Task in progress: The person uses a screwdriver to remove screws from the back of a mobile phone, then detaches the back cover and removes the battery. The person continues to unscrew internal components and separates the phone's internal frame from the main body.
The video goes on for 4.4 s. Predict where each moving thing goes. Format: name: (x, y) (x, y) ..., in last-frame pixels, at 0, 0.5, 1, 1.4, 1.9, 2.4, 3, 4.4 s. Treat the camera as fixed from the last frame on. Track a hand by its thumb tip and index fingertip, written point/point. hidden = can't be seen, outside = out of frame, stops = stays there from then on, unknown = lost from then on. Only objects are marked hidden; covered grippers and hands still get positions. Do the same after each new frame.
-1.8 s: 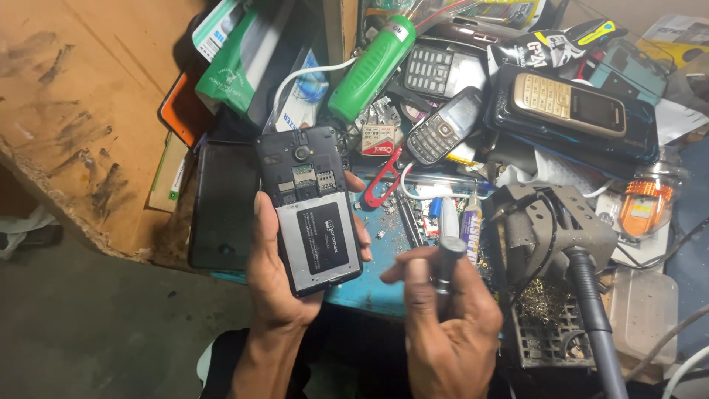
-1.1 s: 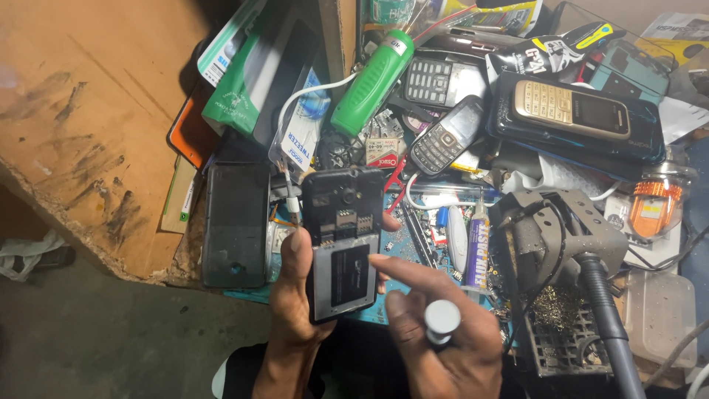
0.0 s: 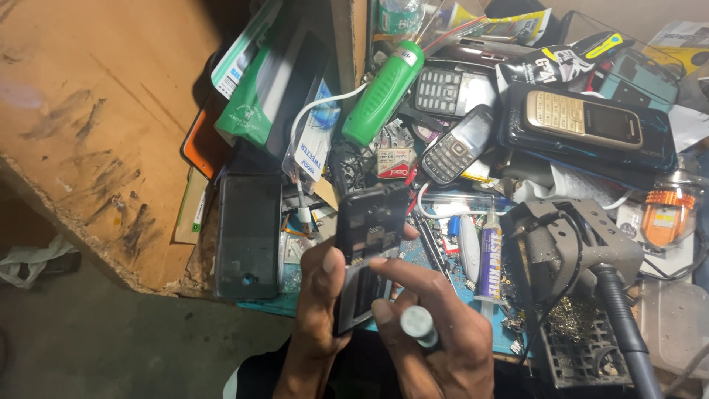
black smartphone with open back: (368, 253) (383, 254) (392, 251) (397, 259) (388, 251) (370, 251) (337, 244) (326, 267)
silver phone battery with black label: (361, 292) (364, 300) (373, 304) (380, 307) (378, 293) (378, 279) (411, 269) (433, 249)
grey precision screwdriver: (421, 328) (412, 320) (419, 305) (434, 298) (412, 289) (428, 308) (466, 293) (497, 287)
left hand: (326, 251)/(394, 229) (345, 261)/(406, 235) (360, 270)/(410, 235) (371, 270)/(415, 238) (361, 263)/(407, 230) (339, 252)/(386, 216) (292, 238)/(354, 210) (296, 282)/(346, 217)
right hand: (376, 308)/(380, 267) (377, 303)/(387, 272) (386, 291)/(388, 270) (398, 288)/(397, 277) (355, 308)/(398, 246) (373, 308)/(401, 249) (420, 268)/(439, 238) (439, 277)/(448, 262)

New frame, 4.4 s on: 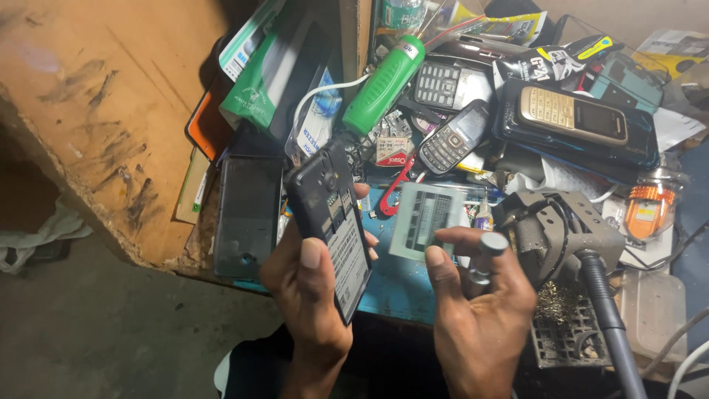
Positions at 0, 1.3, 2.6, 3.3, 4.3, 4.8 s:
black smartphone with open back: (330, 231) (137, 245) (370, 236) (382, 232) (369, 221) (352, 217)
silver phone battery with black label: (428, 223) (243, 211) (239, 236) stops
grey precision screwdriver: (485, 260) (304, 216) (422, 261) (449, 262) (499, 276) (484, 262)
black phone back cover: (248, 216) (241, 195) (245, 211) stops
left hand: (304, 238)/(349, 188) (45, 281)/(122, 182) (328, 216)/(388, 204) (337, 209)/(406, 200) (323, 206)/(388, 195) (304, 206)/(368, 181)
right hand: (432, 251)/(441, 238) (287, 226)/(304, 228) (392, 255)/(376, 253) (418, 246)/(412, 234) (514, 258)/(453, 254) (444, 257)/(465, 240)

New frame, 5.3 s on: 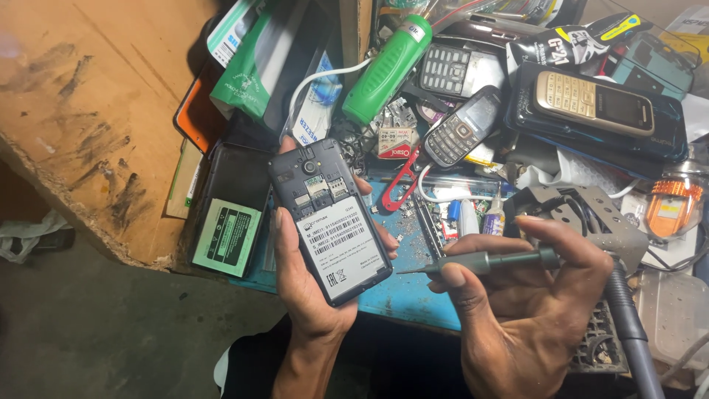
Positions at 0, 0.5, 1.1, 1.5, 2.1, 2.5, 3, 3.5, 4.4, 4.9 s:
black smartphone with open back: (330, 221) (329, 222) (349, 225) (356, 258) (360, 254) (364, 248) (354, 244) stops
grey precision screwdriver: (487, 263) (478, 264) (481, 261) (492, 265) (492, 272) (447, 305) (445, 296) (498, 265) (476, 260) (472, 259)
left hand: (274, 213)/(297, 146) (274, 213)/(296, 146) (312, 224)/(289, 151) (315, 234)/(307, 206) (325, 225)/(314, 203) (351, 241)/(349, 223) (373, 265)/(383, 254) (406, 293)/(410, 259) (412, 287)/(407, 257) (412, 287)/(406, 259)
right hand: (453, 260)/(530, 224) (438, 261)/(511, 227) (438, 261)/(503, 223) (450, 259)/(520, 219) (452, 268)/(523, 222) (435, 301)/(430, 248) (429, 284)/(427, 239) (470, 268)/(515, 219) (451, 263)/(476, 213) (444, 261)/(470, 214)

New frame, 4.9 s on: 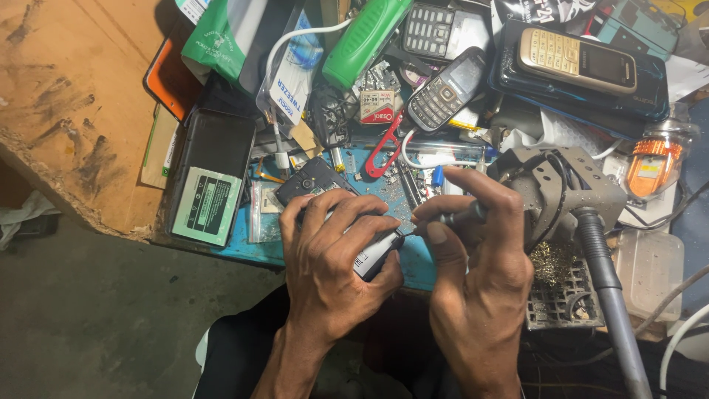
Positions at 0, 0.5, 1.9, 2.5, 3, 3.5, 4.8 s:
grey precision screwdriver: (456, 218) (446, 215) (439, 219) (431, 225) (425, 227) (437, 224) (435, 224)
left hand: (399, 255)/(392, 227) (398, 224)/(402, 206) (425, 236)/(431, 213) (430, 239)/(432, 218) (435, 247)/(424, 215) (424, 236)/(427, 211) (421, 234)/(412, 198)
right hand: (429, 224)/(453, 172) (416, 204)/(427, 166) (451, 208)/(432, 185) (437, 212)/(410, 198) (442, 211)/(416, 196) (451, 206)/(427, 192) (451, 206)/(425, 188)

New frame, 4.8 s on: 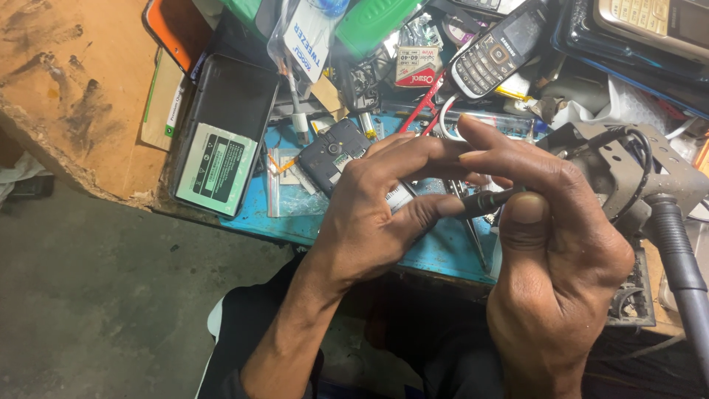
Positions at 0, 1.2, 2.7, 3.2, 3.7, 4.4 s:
left hand: (464, 214)/(455, 170) (433, 161)/(442, 148) (414, 159)/(440, 154) (406, 166)/(435, 142) (438, 169)/(440, 142) (443, 172)/(433, 154)
right hand: (518, 180)/(482, 156) (518, 184)/(479, 174) (507, 189)/(472, 181) (516, 186)/(478, 180) (518, 189)/(480, 179) (518, 193)/(479, 181)

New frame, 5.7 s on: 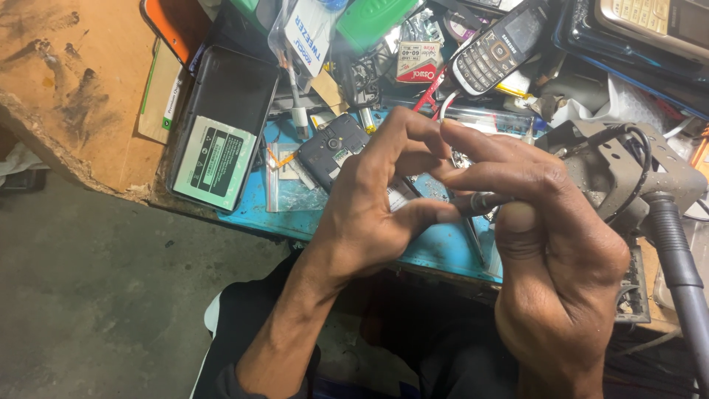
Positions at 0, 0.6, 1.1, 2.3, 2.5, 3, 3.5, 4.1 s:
grey precision screwdriver: (483, 203) (484, 203) (482, 201) (514, 194) (512, 195) (509, 194) (511, 194) (500, 196)
left hand: (477, 225)/(446, 133) (473, 227)/(443, 135) (465, 219)/(435, 135) (425, 181)/(438, 131) (427, 183)/(440, 134) (427, 183)/(444, 136) (412, 185)/(443, 137) (461, 185)/(462, 143)
right hand: (511, 194)/(467, 175) (513, 187)/(467, 172) (504, 188)/(461, 178) (489, 183)/(515, 142) (486, 184)/(508, 144) (482, 190)/(502, 145) (485, 189)/(504, 145) (475, 194)/(487, 150)

